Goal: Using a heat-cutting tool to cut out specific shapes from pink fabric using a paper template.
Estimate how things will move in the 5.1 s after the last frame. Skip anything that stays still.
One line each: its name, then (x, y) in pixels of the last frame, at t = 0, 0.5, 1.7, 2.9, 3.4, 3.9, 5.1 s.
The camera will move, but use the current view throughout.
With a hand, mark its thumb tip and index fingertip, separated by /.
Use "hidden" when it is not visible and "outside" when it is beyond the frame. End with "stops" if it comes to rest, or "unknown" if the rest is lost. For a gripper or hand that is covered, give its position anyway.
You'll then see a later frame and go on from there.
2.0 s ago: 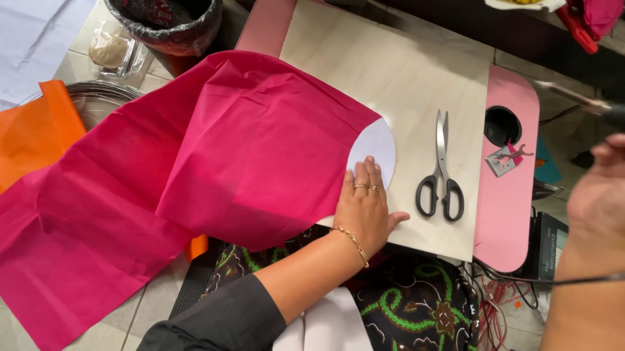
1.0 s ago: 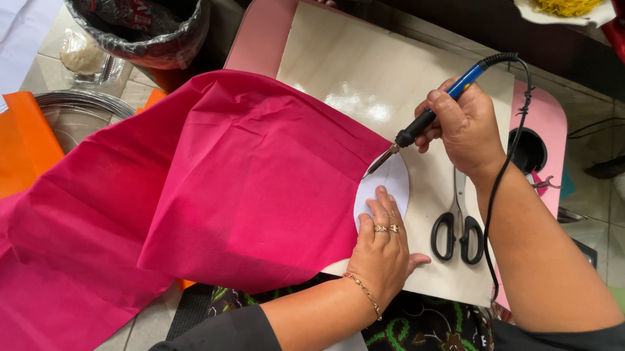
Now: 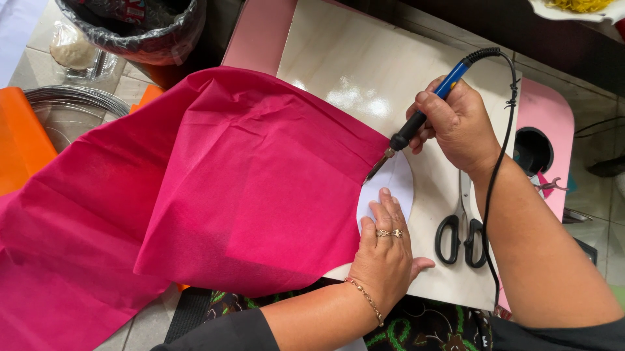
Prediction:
blue and black soldering iron: (422, 116) (419, 113) (422, 108) (428, 105) (427, 105) (430, 104) (441, 97)
left hand: (434, 260)/(393, 199) (434, 260)/(393, 199) (433, 260)/(390, 196) (432, 260)/(390, 195) (441, 241)/(388, 186) (437, 238)/(387, 194) (439, 242)/(392, 180)
right hand: (420, 96)/(426, 102) (419, 93)/(424, 98) (421, 88)/(423, 93) (431, 81)/(435, 88) (432, 80)/(435, 87) (433, 78)/(437, 84) (448, 72)/(450, 79)

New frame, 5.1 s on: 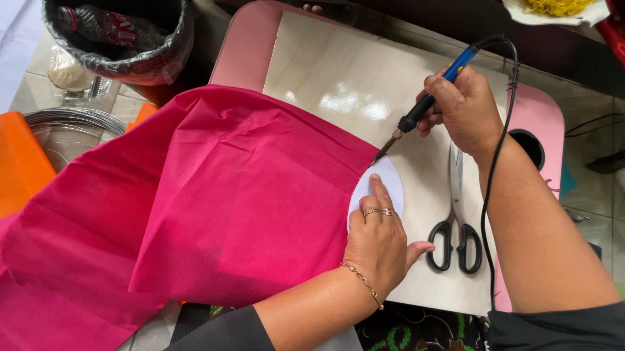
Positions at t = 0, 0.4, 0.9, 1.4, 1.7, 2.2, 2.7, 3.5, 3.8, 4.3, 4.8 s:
blue and black soldering iron: (425, 104) (428, 103) (432, 101) (438, 99) (440, 100) (441, 99) (445, 96) (449, 94) (454, 93) outside (558, 233)
left hand: (432, 247)/(382, 187) (433, 248)/(379, 194) (433, 249)/(381, 189) (433, 249)/(379, 192) (438, 247)/(381, 192) (431, 231)/(382, 179) (429, 233)/(380, 185) (429, 233)/(379, 185) (430, 234)/(379, 182) (393, 210)/(383, 181) (372, 203)/(380, 163)
right hand: (430, 80)/(433, 86) (433, 79)/(437, 87) (438, 78)/(440, 86) (444, 76)/(446, 85) (447, 77)/(448, 85) (447, 76)/(449, 84) (451, 74)/(452, 83) (457, 72)/(457, 83) (463, 72)/(462, 81) outside (552, 242)/(540, 237)

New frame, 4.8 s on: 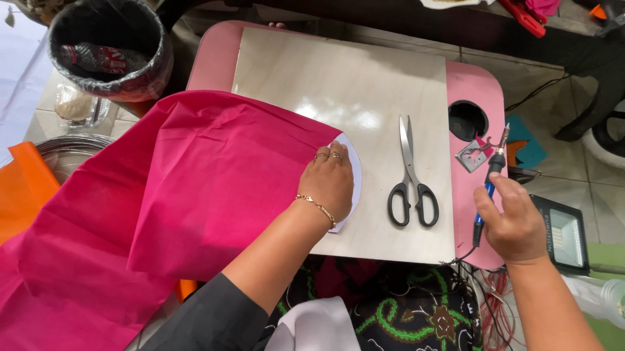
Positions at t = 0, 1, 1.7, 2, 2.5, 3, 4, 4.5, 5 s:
blue and black soldering iron: (491, 182) (476, 187) stops
pink fabric sheet: (174, 203) (174, 203) (174, 203) (174, 203) (165, 210) (163, 209) (160, 211) (161, 218) (165, 207)
white petal-shaped paper template: (349, 177) (349, 177) (349, 177) (336, 183) (336, 182) (336, 183) (335, 184) (336, 174) (340, 187)
left hand: (338, 184)/(340, 148) (346, 184)/(340, 151) (313, 150)/(324, 130) (314, 155)/(321, 129) (307, 155)/(319, 126) (310, 170)/(320, 144) (307, 174)/(309, 142) (342, 213)/(330, 179) (325, 199)/(328, 172)
right hand: (489, 192)/(479, 189) (370, 202)/(368, 183) (341, 190)/(346, 178) (340, 189)/(346, 177) (341, 190)/(344, 174) (343, 194)/(335, 171) stops

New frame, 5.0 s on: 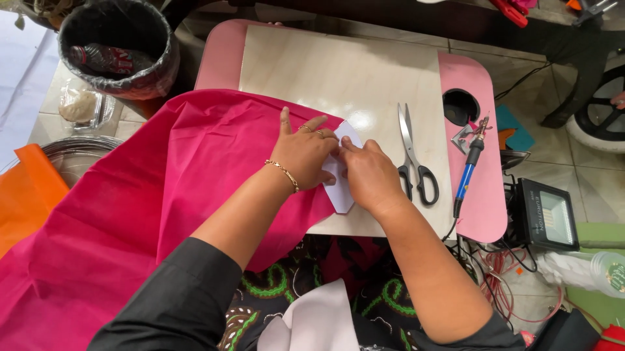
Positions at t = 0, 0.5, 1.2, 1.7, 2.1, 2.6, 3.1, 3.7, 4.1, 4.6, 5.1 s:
blue and black soldering iron: (470, 164) (470, 164) (471, 164) (522, 187) (507, 264) (391, 175) (376, 170) (373, 172) (397, 239) (359, 214) (351, 206)
left hand: (332, 182)/(333, 156) (332, 182)/(346, 149) (333, 183)/(345, 150) (333, 192)/(347, 152) (331, 199)/(346, 147) (331, 199)/(351, 127) (309, 195)/(317, 146) (333, 188)/(334, 159) (334, 196)/(339, 157) (334, 200)/(350, 132) (327, 210)/(348, 131)
right hand: (347, 173)/(341, 154) (503, 155)/(500, 153) (480, 173)/(467, 157) (510, 186)/(522, 183) (498, 254)/(499, 264) (358, 184)/(380, 181) (340, 187)/(363, 176) (338, 189)/(364, 177) (389, 237)/(395, 236) (352, 208)/(355, 208) (343, 201)/(348, 201)

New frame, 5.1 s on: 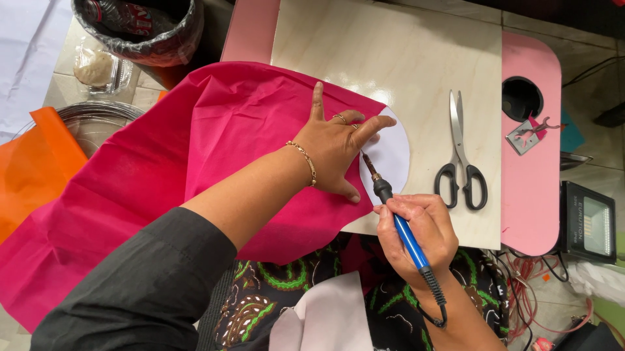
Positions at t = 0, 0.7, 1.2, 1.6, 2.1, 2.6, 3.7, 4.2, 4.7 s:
blue and black soldering iron: (395, 213) (391, 207) (388, 211) (387, 213) (384, 215) (381, 213) (379, 224) (378, 228) (379, 233)
right hand: (385, 204)/(391, 205) (381, 202)/(384, 200) (377, 204)/(382, 204) (376, 206)/(381, 206) (371, 207)/(378, 207) (371, 203)/(377, 204) (368, 212)/(374, 214) (367, 216)/(374, 218) (368, 220)/(374, 225)

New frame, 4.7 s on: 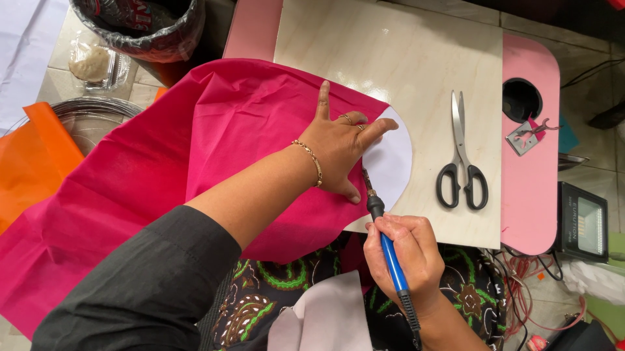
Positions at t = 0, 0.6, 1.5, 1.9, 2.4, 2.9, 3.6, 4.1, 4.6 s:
blue and black soldering iron: (384, 231) (386, 235) (392, 243) (392, 244) (389, 240) (389, 240) (393, 248) (397, 250) (399, 252)
left hand: (357, 206)/(394, 126) (357, 207)/(393, 126) (357, 207)/(392, 127) (356, 207)/(390, 129) (357, 207)/(388, 132) (357, 207)/(388, 132) (356, 207)/(387, 133) (358, 207)/(377, 154) (358, 206)/(372, 158)
right hand: (373, 218)/(380, 223) (373, 223)/(382, 227) (378, 231)/(387, 235) (379, 232)/(387, 237) (374, 228)/(384, 233) (377, 228)/(385, 233) (381, 235)/(389, 240) (384, 238)/(391, 241) (387, 243)/(394, 243)

